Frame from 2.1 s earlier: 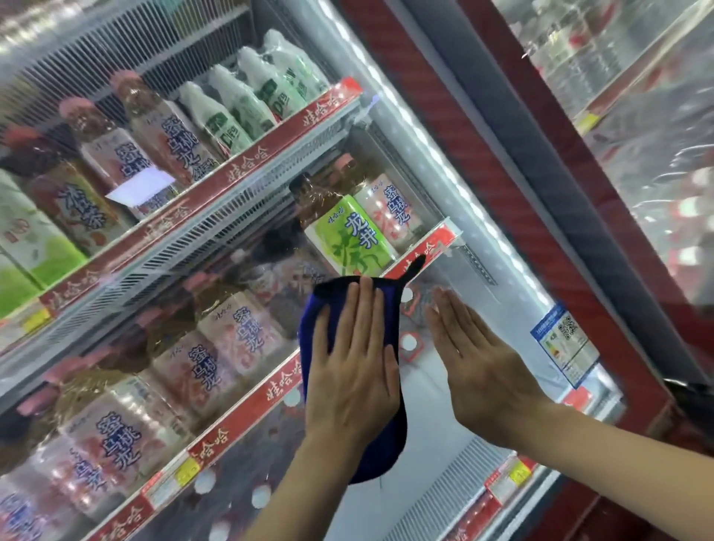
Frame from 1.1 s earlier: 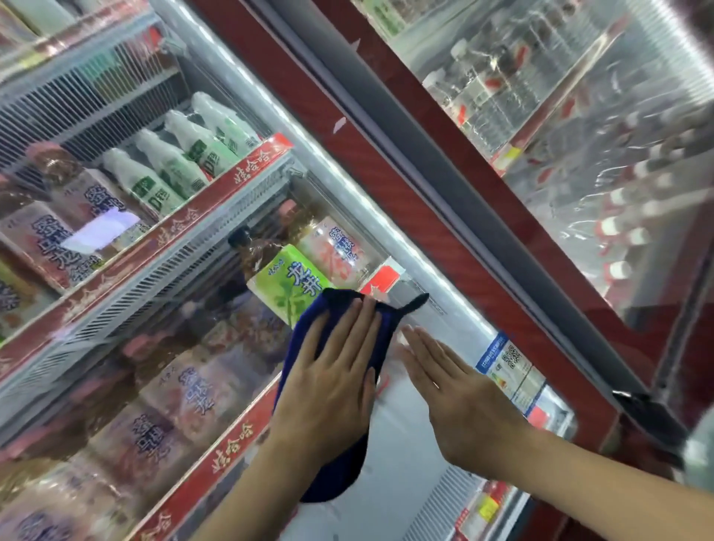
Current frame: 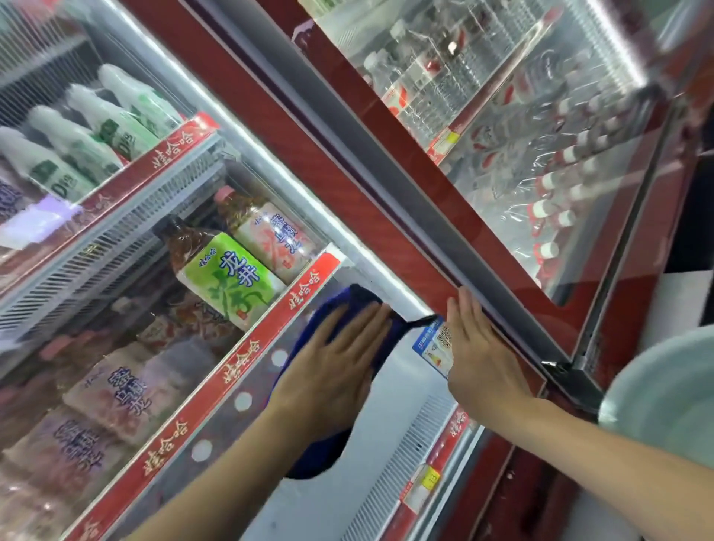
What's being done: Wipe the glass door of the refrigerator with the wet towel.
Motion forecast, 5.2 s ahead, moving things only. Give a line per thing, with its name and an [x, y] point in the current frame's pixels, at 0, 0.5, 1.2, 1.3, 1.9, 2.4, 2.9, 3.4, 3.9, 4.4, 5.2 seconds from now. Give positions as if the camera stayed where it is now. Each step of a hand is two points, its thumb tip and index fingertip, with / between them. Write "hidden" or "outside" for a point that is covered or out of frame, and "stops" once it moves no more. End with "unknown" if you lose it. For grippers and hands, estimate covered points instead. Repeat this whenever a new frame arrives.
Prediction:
blue towel with black trim: [332, 377] [324, 276] [358, 289] [353, 267] [369, 363] [385, 422] [413, 454] [437, 465] [402, 438] [386, 428] [304, 525]
left hand: [371, 364]/[383, 315] [359, 259]/[365, 213] [391, 273]/[399, 231] [390, 250]/[395, 207] [407, 348]/[411, 300] [416, 407]/[421, 357] [446, 441]/[449, 391] [462, 455]/[466, 405] [387, 422]/[374, 371] [311, 517]/[302, 435] outside/[174, 540]
right hand: [461, 356]/[457, 292] [440, 359]/[426, 298] [463, 367]/[486, 300] [452, 370]/[478, 305] [457, 371]/[466, 305] [488, 364]/[476, 304] [500, 368]/[480, 314] [483, 371]/[474, 306] [474, 464]/[437, 408] [355, 426]/[345, 378] [271, 538]/[241, 491]

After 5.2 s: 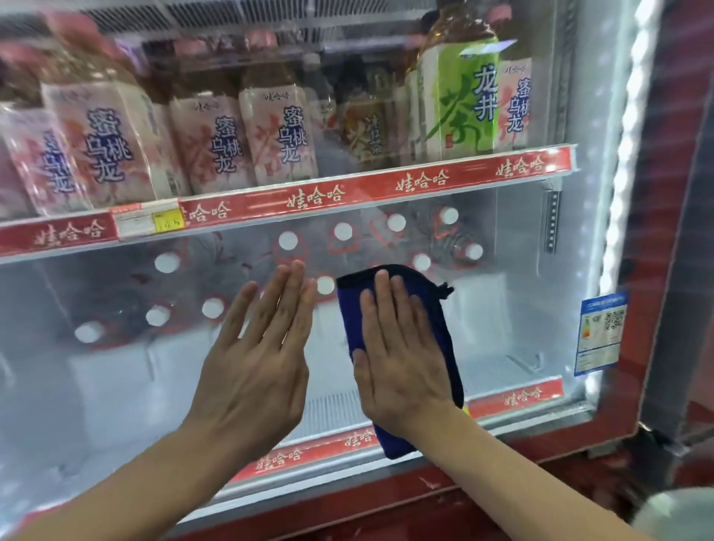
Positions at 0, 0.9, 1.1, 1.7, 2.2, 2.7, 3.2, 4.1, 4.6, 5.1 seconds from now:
blue towel with black trim: [399, 355] [276, 400] [315, 340] [188, 411] [196, 381] [109, 418] [31, 409] outside outside outside
left hand: [286, 342]/[301, 272] [88, 393]/[81, 312] [39, 413]/[30, 329] outside outside outside outside outside outside outside
right hand: [358, 341]/[367, 284] [238, 402]/[231, 334] [283, 323]/[284, 262] [157, 407]/[151, 343] [170, 366]/[139, 305] [75, 423]/[58, 348] outside outside outside outside

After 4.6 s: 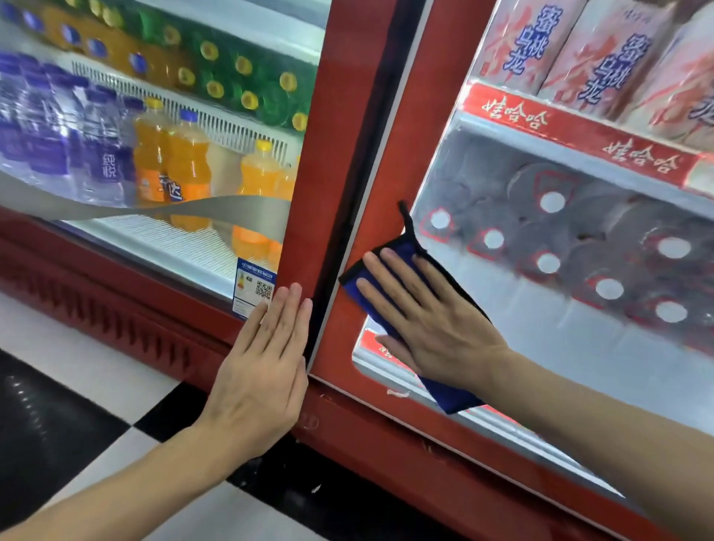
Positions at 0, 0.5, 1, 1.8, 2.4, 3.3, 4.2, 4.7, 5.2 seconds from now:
blue towel with black trim: [424, 321] [398, 369] [371, 411] [368, 413] [395, 399] [364, 364] [372, 339] [431, 362] [438, 377]
left hand: [300, 351]/[298, 294] [291, 363]/[292, 304] [280, 378]/[283, 321] [362, 397]/[341, 348] [440, 341]/[436, 331] [347, 306]/[370, 307] [390, 338]/[397, 297] [445, 366]/[453, 325] [454, 385]/[467, 340]
right hand: [379, 323]/[367, 268] [372, 362]/[343, 327] [343, 408]/[339, 393] [396, 376]/[370, 371] [410, 389]/[401, 364] [379, 346]/[386, 359] [460, 433]/[444, 379] unknown

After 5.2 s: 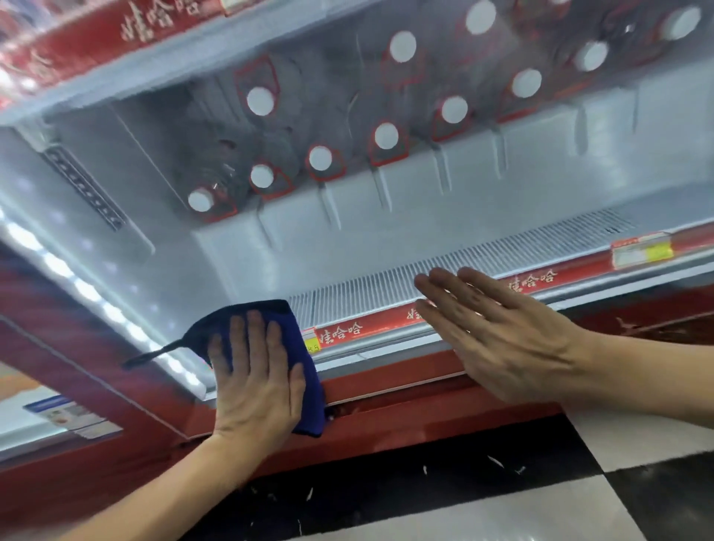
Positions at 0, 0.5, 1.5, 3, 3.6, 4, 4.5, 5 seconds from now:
blue towel with black trim: [261, 366] [301, 354] [544, 293] outside outside outside outside outside
left hand: [293, 353]/[265, 310] [331, 340]/[297, 299] [566, 287]/[567, 236] outside outside outside outside outside
right hand: [460, 330]/[423, 276] [495, 328]/[461, 271] outside outside outside outside outside outside

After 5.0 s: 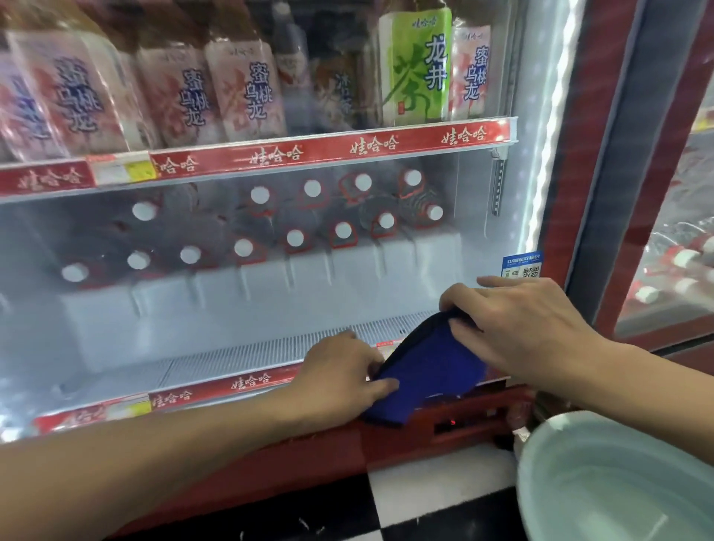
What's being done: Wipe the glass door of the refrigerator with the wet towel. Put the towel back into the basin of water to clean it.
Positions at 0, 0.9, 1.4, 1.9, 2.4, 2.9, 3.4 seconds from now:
blue towel with black trim: [430, 366] [411, 404] [450, 395] [559, 451] outside outside outside
left hand: [397, 377]/[383, 369] [353, 380]/[355, 376] [397, 372]/[402, 367] [485, 409]/[503, 408] outside outside outside
right hand: [460, 311]/[455, 305] [471, 392]/[458, 370] [510, 379]/[499, 367] [641, 447]/[624, 433] outside outside outside

